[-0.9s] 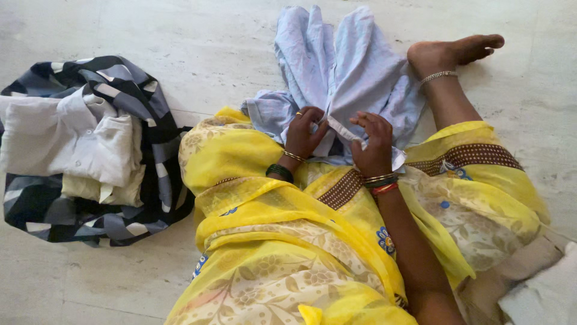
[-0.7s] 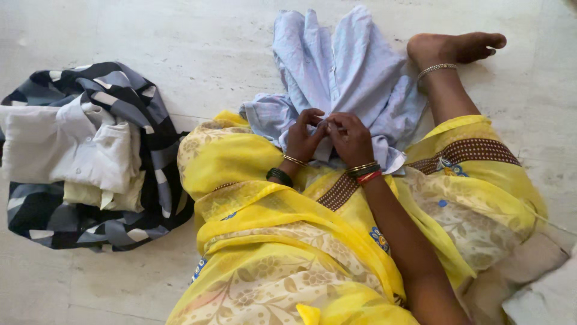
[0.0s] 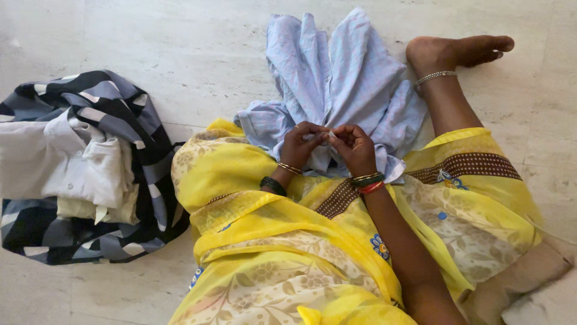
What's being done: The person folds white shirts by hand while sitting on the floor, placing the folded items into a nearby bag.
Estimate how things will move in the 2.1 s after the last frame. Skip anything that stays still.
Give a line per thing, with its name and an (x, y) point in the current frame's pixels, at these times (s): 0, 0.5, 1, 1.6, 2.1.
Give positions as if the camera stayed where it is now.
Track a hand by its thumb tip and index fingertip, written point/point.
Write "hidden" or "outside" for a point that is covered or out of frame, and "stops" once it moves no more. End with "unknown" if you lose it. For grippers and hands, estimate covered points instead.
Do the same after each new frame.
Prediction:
left hand: (326, 137)/(326, 131) (326, 135)/(327, 131) (324, 132)/(323, 129) (324, 133)/(323, 127) (301, 124)/(294, 98)
right hand: (335, 138)/(338, 133) (336, 137)/(344, 134) (333, 135)/(337, 128) (335, 137)/(338, 130) (353, 136)/(362, 123)

